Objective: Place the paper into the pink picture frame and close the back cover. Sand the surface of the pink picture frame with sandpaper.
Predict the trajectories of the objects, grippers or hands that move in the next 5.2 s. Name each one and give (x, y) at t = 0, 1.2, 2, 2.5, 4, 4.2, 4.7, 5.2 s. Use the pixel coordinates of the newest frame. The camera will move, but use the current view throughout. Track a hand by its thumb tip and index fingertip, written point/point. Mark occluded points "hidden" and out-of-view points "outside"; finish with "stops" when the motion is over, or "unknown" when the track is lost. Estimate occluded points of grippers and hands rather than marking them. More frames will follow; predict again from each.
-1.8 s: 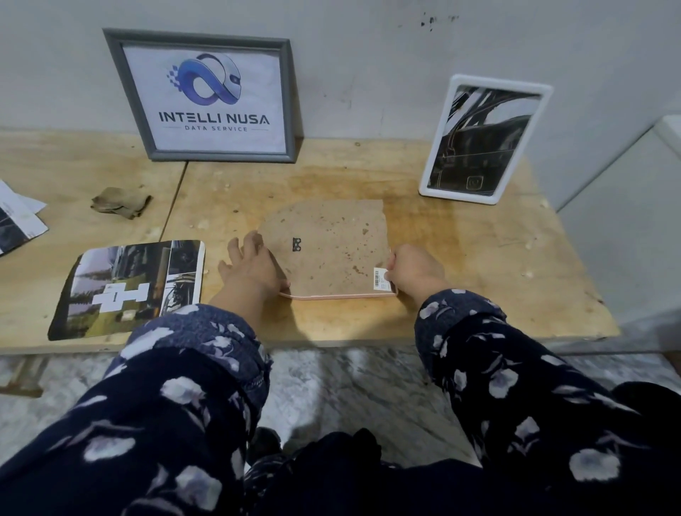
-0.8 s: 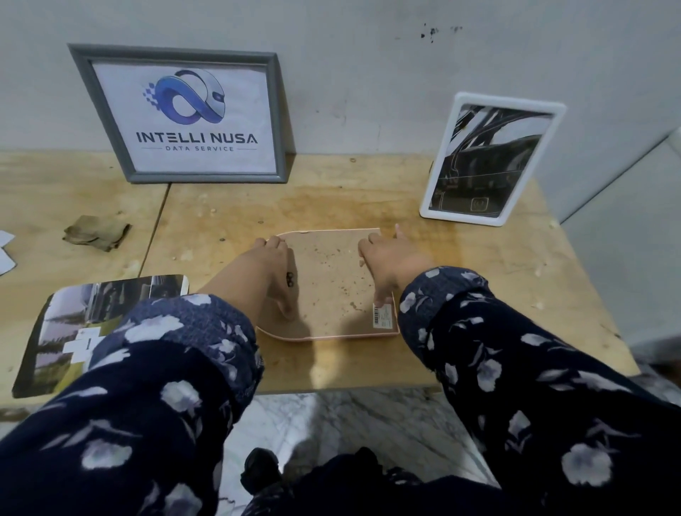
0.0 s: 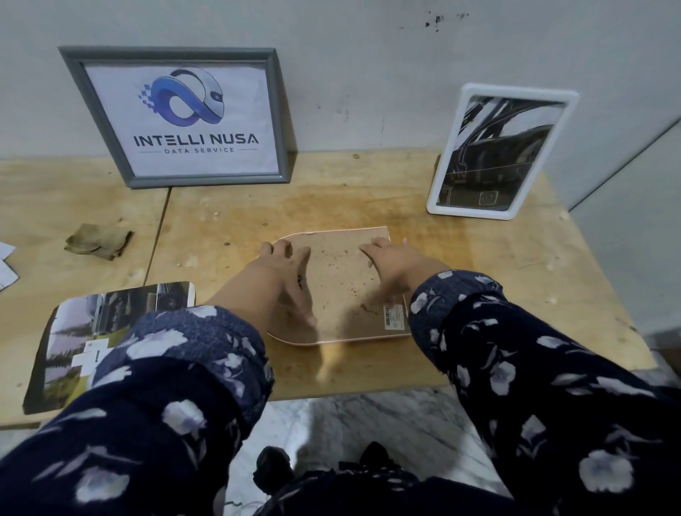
pink arched picture frame: (336, 287) (336, 287) (312, 203) (298, 245) (295, 264) stops
folded brown sandpaper: (99, 240) (99, 240) (99, 240) (99, 240) (85, 240) (90, 243) (178, 201) (266, 188)
left hand: (310, 322)/(305, 245) (300, 297)/(301, 271) (221, 209)/(214, 215) (220, 220)/(234, 242) (97, 286)/(78, 272) (99, 287)/(80, 272) (128, 273)/(98, 256) (274, 332)/(224, 286)
right hand: (388, 294)/(362, 242) (330, 342)/(337, 329) (298, 182)/(308, 174) (348, 224)/(337, 221) (103, 235)/(104, 216) (108, 244)/(113, 229) (192, 216)/(184, 213) (269, 195)/(272, 195)

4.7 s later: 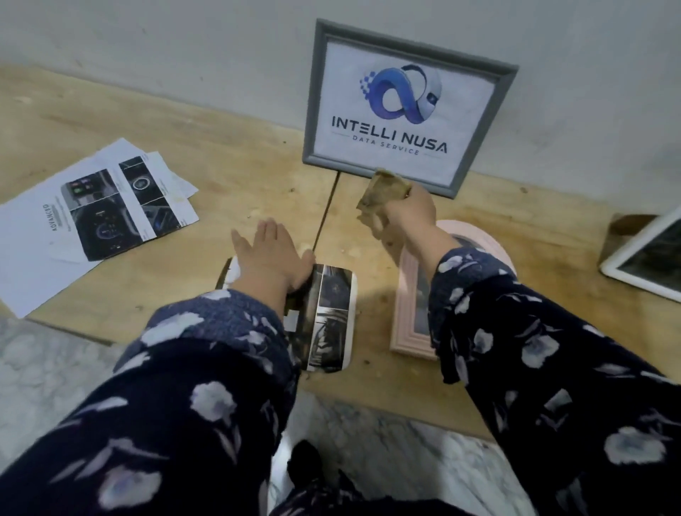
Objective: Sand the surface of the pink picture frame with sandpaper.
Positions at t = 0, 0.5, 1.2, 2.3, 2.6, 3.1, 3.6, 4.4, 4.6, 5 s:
folded brown sandpaper: (383, 193) (480, 206) (424, 296) (470, 234) (511, 264) (533, 347) (593, 377) (469, 378) (445, 375) (478, 349)
left hand: (307, 247)/(278, 220) (453, 357)/(395, 289) (458, 357)/(393, 281) (454, 351)/(411, 283) (460, 355)/(413, 286) (459, 355)/(412, 287) (462, 352)/(414, 289) (414, 327)/(393, 302) (424, 337)/(395, 303) (408, 326)/(392, 304)
right hand: (386, 210)/(383, 205) (470, 212)/(478, 213) (437, 296)/(405, 279) (487, 240)/(457, 222) (519, 272)/(498, 250) (523, 349)/(514, 329) (574, 366)/(557, 367) (479, 388)/(471, 340) (451, 381)/(443, 336) (473, 353)/(456, 319)

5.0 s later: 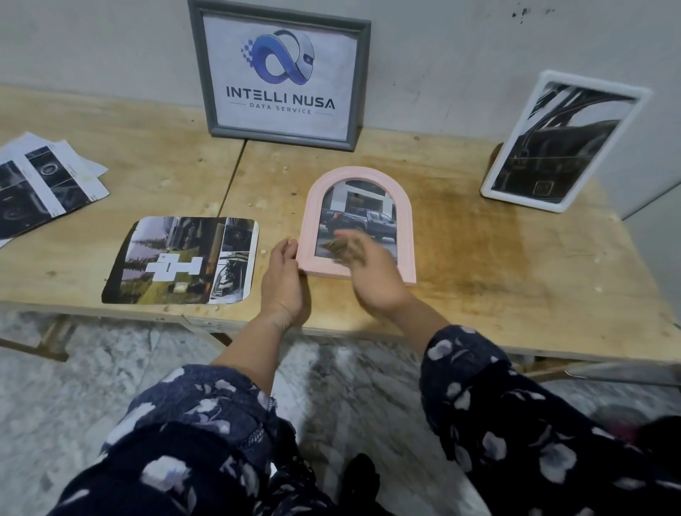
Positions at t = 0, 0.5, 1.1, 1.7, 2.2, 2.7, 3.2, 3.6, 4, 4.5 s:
folded brown sandpaper: (346, 249) (372, 184) (345, 187) (343, 237) (350, 171) (329, 228) (365, 185) (361, 196) (366, 233) (374, 234)
left hand: (299, 250)/(291, 239) (354, 275)/(305, 222) stops
right hand: (351, 259)/(333, 233) (374, 189)/(369, 177) (355, 191)/(347, 189) (361, 236)/(341, 226) (359, 180)/(343, 180) (342, 226)/(319, 223) (374, 189)/(361, 188) (377, 197)/(359, 193) (384, 230)/(363, 224) (383, 238)/(375, 226)

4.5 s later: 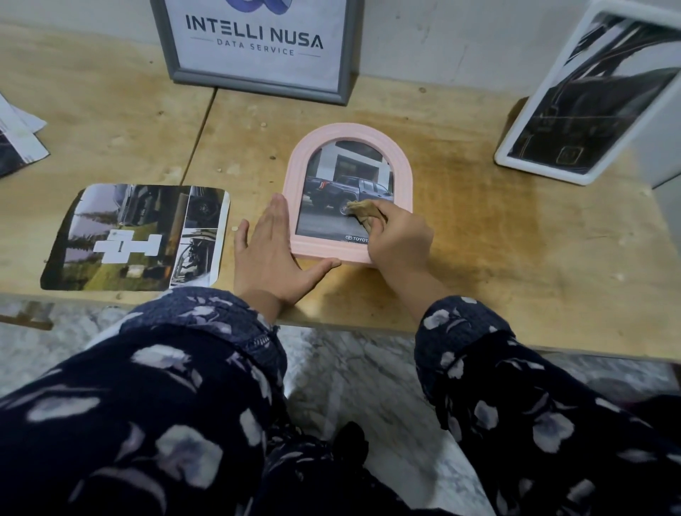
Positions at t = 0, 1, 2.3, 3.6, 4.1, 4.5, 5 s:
pink arched picture frame: (348, 194) (348, 194) outside (338, 57) (438, 40) stops
folded brown sandpaper: (365, 211) (409, 212) (143, 128) (150, 119) stops
left hand: (336, 255)/(279, 193) (332, 243)/(273, 188) outside (246, 53)/(254, 46) (367, 35)/(370, 39) (400, 24)/(379, 31) (465, 38)/(446, 25)
right hand: (376, 216)/(367, 200) (412, 211)/(419, 197) (150, 120)/(147, 112) (423, 57)/(410, 43) (506, 58)/(499, 38) (490, 71)/(521, 25) (525, 90)/(515, 63)

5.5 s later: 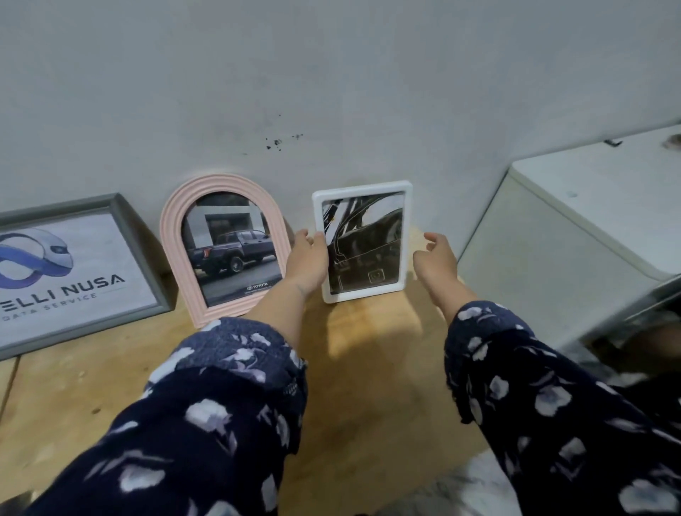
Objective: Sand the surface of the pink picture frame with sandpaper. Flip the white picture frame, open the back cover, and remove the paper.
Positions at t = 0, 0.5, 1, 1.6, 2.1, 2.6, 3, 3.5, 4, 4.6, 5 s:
white rectangular picture frame: (363, 241) (363, 242) (297, 240) (185, 360) (234, 405) stops
brown backing board with stand: hidden hidden hidden hidden (229, 409) (226, 414) (226, 414) (226, 414) (215, 420) (225, 407) (223, 407)
left hand: (317, 233)/(307, 229) (320, 212)/(330, 226) (209, 229)/(194, 246) (49, 383)/(61, 384) (132, 465)/(112, 448) (181, 490)/(119, 452) (183, 506)/(112, 447) (185, 501)/(114, 444) stops
right hand: (423, 257)/(428, 234) (403, 244)/(398, 239) (337, 225)/(330, 213) (194, 375)/(175, 358) (237, 481)/(218, 459) (210, 419)/(187, 400) (141, 414)/(134, 392) (128, 418)/(130, 409) (114, 424)/(120, 410) (151, 397)/(162, 373) (148, 418)/(167, 378)

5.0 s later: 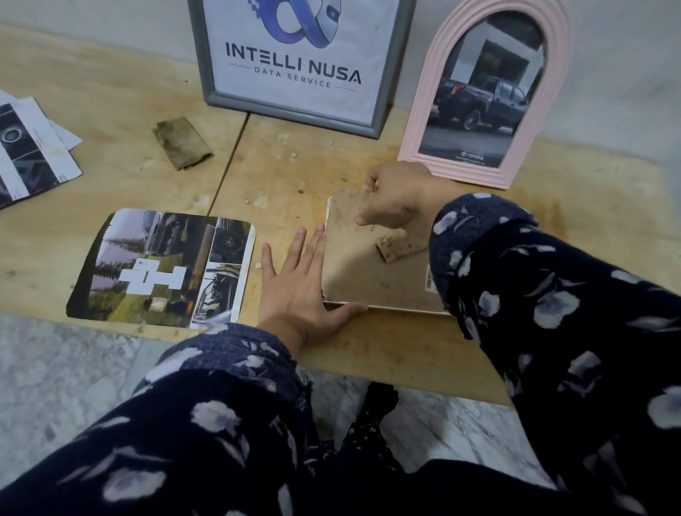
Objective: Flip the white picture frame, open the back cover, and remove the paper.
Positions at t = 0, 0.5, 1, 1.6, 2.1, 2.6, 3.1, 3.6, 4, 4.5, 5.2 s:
brown backing board with stand: (394, 250) (393, 249) (395, 251) (399, 252) (398, 248) (399, 254) (407, 257) (482, 224) (626, 273) (608, 285) (616, 291)
left hand: (368, 297)/(322, 224) (368, 297)/(322, 223) (370, 298)/(322, 223) (372, 299)/(323, 222) (372, 300)/(325, 225) (371, 302)/(322, 221) (368, 301)/(325, 223) (421, 256)/(371, 229) (557, 304)/(527, 238) (555, 305)/(545, 255) (411, 263)/(369, 212)
right hand: (352, 220)/(367, 197) (354, 218)/(379, 199) (368, 232)/(378, 192) (386, 252)/(410, 211) (404, 219)/(415, 201) (387, 254)/(401, 201) (393, 244)/(406, 178) (460, 208)/(482, 117) (605, 259)/(626, 191) (585, 267)/(591, 243) (469, 258)/(474, 224)

